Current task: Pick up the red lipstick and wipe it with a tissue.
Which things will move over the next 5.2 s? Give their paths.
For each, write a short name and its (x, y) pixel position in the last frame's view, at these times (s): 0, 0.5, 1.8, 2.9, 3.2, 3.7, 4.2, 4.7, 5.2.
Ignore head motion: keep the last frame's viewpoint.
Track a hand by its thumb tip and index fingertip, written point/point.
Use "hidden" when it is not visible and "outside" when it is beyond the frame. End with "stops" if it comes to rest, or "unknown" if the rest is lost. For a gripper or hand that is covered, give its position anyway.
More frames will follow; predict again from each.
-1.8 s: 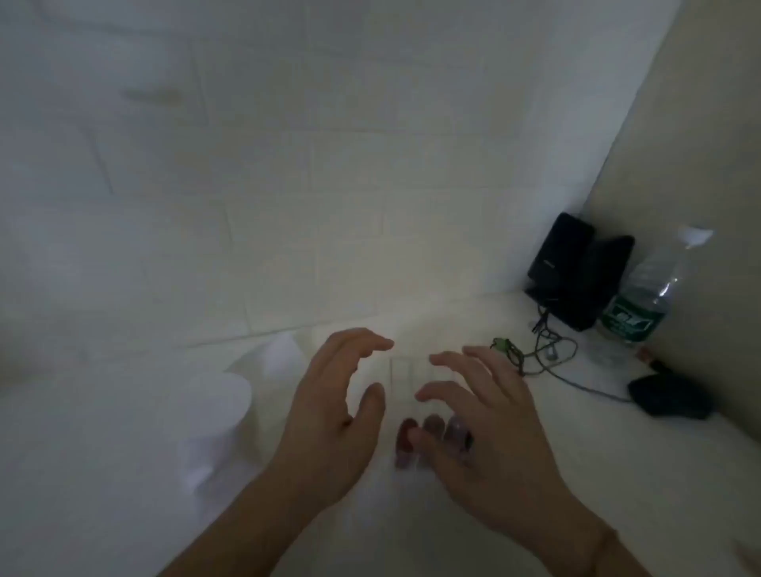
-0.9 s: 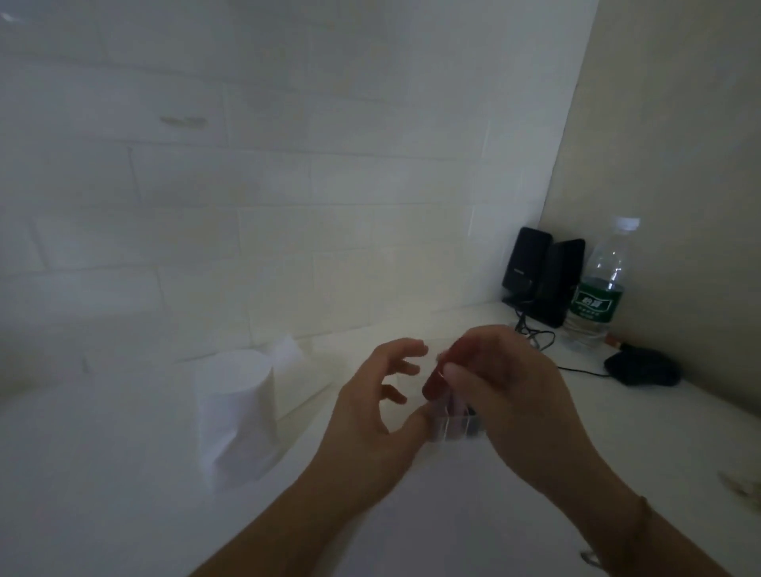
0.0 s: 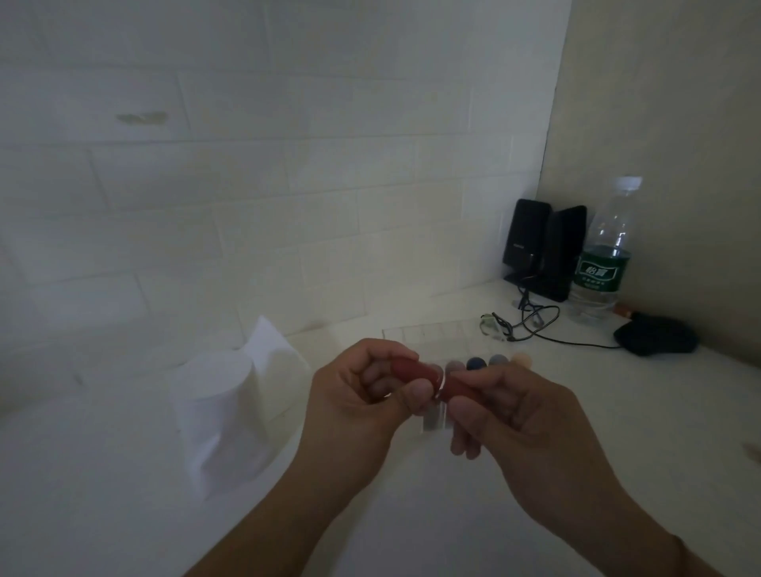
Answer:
red lipstick: (449, 387) (469, 353) (449, 365) (274, 274) (218, 306) (200, 320) (237, 314) (258, 327) (270, 330)
red lipstick cap: (413, 372) (360, 368) hidden hidden hidden hidden hidden hidden hidden
white tissue sheet: (277, 363) (277, 363) (277, 363) hidden hidden (303, 438) (291, 503) (319, 467) (332, 477)
white toilet paper roll: (222, 420) (222, 420) (222, 420) (222, 420) (222, 420) (213, 435) (219, 465) (227, 467) (242, 457)
left hand: (438, 385)/(416, 362) (365, 364)/(373, 343) (465, 393)/(458, 378) (289, 268)/(288, 285) (229, 300)/(229, 313) (214, 310)/(206, 333) (251, 304)/(240, 317) (274, 315)/(257, 333) (282, 324)/(268, 331)
right hand: (448, 402)/(446, 382) (484, 370)/(460, 370) (440, 391)/(463, 386) (365, 384)/(322, 328) (278, 399)/(222, 312) (261, 398)/(278, 377) (276, 447)/(305, 441) (300, 403)/(318, 394) (304, 434)/(338, 446)

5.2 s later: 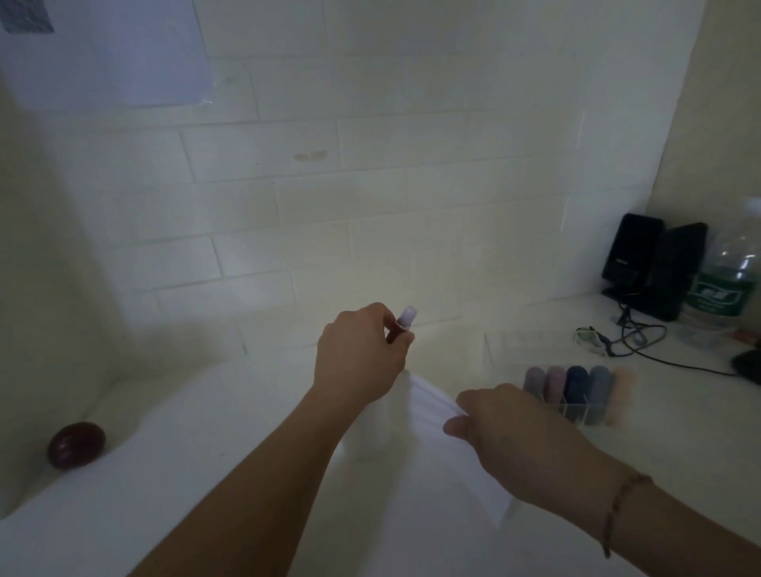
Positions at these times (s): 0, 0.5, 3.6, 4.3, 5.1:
white tissue sheet: (458, 443) (509, 456) hidden hidden hidden
white toilet paper roll: (369, 422) (373, 426) (382, 407) stops
right hand: (435, 408)/(461, 421) (496, 395)/(523, 417) unknown

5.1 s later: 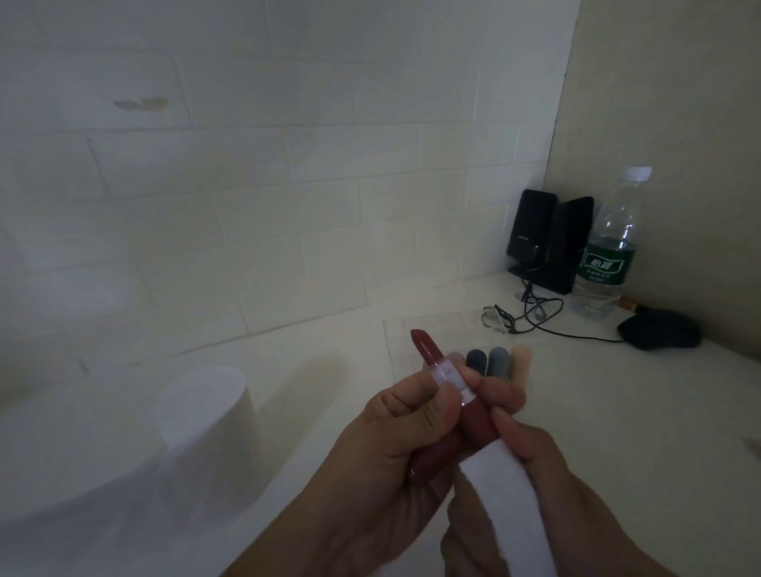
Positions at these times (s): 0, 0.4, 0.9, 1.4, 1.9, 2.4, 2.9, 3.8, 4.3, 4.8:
red lipstick: hidden hidden (457, 375) (487, 382) (491, 384) (488, 386) (485, 388) (489, 388) (494, 393) (498, 405)
white tissue sheet: hidden hidden (507, 429) (514, 425) (516, 432) (516, 436) (517, 440) (507, 432) (513, 438) (527, 451)

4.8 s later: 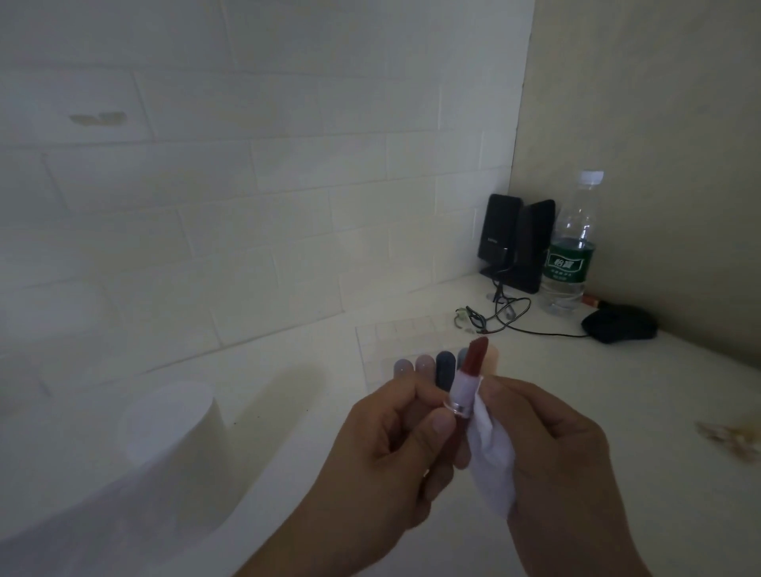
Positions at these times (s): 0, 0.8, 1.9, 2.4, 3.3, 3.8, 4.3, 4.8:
red lipstick: (459, 403) (456, 393) (383, 361) (386, 363) (487, 385) (468, 379) (456, 374) (461, 378)
red lipstick cap: hidden hidden (377, 448) (380, 452) (459, 469) (440, 466) stops
white tissue sheet: (490, 446) (480, 444) (502, 451) (516, 477) stops
wooden cotton swab: hidden hidden hidden hidden hidden hidden (579, 307) (554, 360)
left hand: (454, 393)/(458, 423) (467, 395)/(456, 435) (381, 370)/(418, 380) (379, 367)/(419, 384) (491, 397)/(497, 401) (485, 382)/(483, 396) (461, 381)/(468, 392) (463, 384)/(481, 394)
right hand: (474, 382)/(462, 422) (462, 376)/(453, 377) (494, 368)/(456, 376) (492, 414)/(480, 425) outside/(752, 429) (751, 429)/(744, 421) (583, 297)/(572, 297) (547, 342)/(526, 345)

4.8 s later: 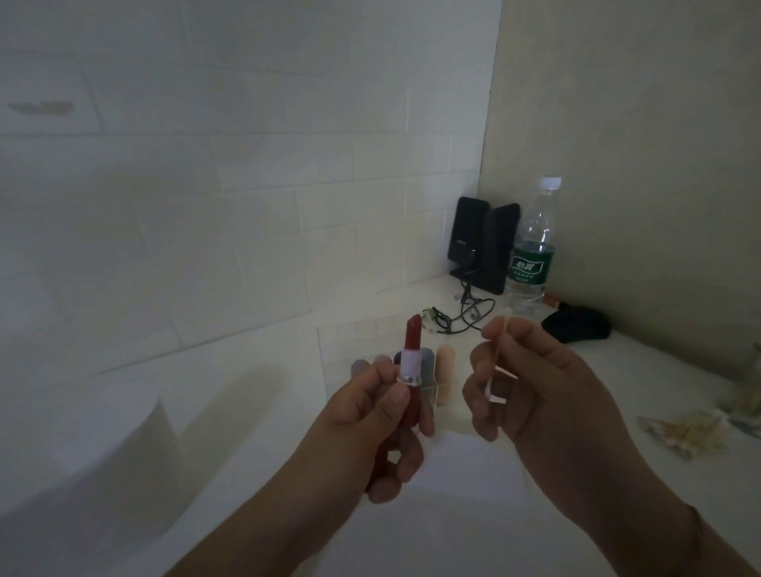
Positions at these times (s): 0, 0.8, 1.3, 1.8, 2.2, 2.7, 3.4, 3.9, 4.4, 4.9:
red lipstick: (409, 377) (404, 373) (416, 385) (416, 387) (424, 391) (425, 393) (427, 401) (426, 397) (428, 393) (412, 395)
red lipstick cap: (379, 464) (380, 459) (383, 472) (383, 473) (387, 479) (388, 484) hidden hidden hidden (378, 481)
wooden cotton swab: (497, 359) (452, 371) (439, 386) (452, 374) (452, 377) (445, 394) (444, 401) (447, 394) (446, 396) (446, 386)
left hand: (409, 383)/(429, 393) (397, 379)/(429, 397) (403, 380)/(438, 403) (403, 381)/(439, 408) (412, 391)/(442, 413) (421, 402)/(427, 419) (438, 424)/(423, 422) (438, 428)/(417, 420) (426, 408)/(432, 418) (425, 399)/(427, 424)
right hand: (492, 342)/(471, 345) (450, 375)/(423, 356) (449, 398)/(428, 385) (459, 399)/(441, 389) (458, 404)/(443, 395) (460, 417)/(450, 409) (459, 433)/(451, 421) (454, 426)/(453, 422) (461, 413)/(456, 422) (447, 413)/(451, 419)

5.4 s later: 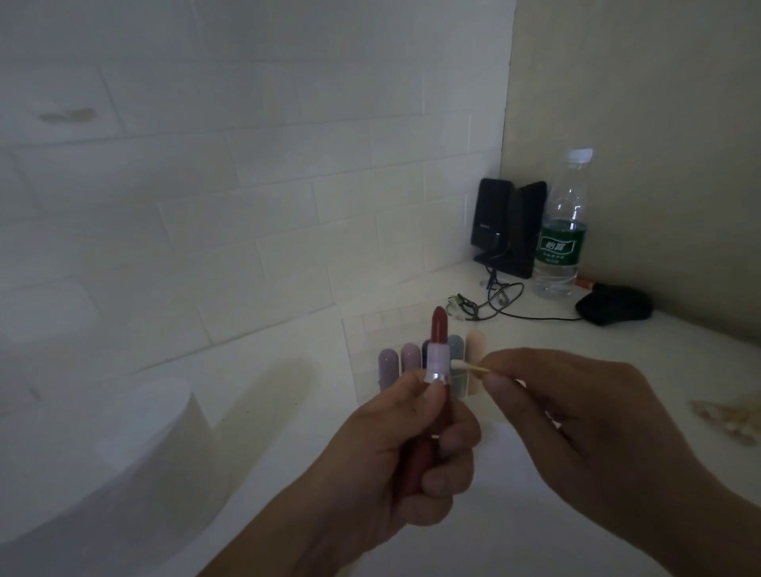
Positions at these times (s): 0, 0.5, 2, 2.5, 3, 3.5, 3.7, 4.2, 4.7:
red lipstick: (438, 374) (452, 383) (444, 392) (440, 399) (435, 401) (435, 401) (443, 396) (446, 410) (431, 409)
red lipstick cap: (413, 466) (417, 474) (403, 474) (402, 488) (400, 498) (409, 504) (404, 497) (406, 518) (403, 514)
wooden cotton swab: (479, 369) (473, 381) (476, 380) (477, 379) (467, 398) (474, 392) (481, 374) (475, 382) (463, 406)
left hand: (448, 378)/(450, 409) (450, 384)/(457, 405) (442, 401)/(461, 416) (457, 407)/(467, 424) (470, 422)/(456, 423) (472, 425)/(452, 443) (469, 416)/(474, 437) (470, 419)/(465, 460) (466, 429)/(448, 456)
right hand: (495, 375)/(485, 385) (486, 391)/(480, 405) (484, 397)/(485, 414) (489, 404)/(480, 411) (481, 399)/(475, 411) (492, 400)/(479, 401) (500, 377)/(487, 386) (488, 391)/(475, 397) (478, 404)/(461, 405)

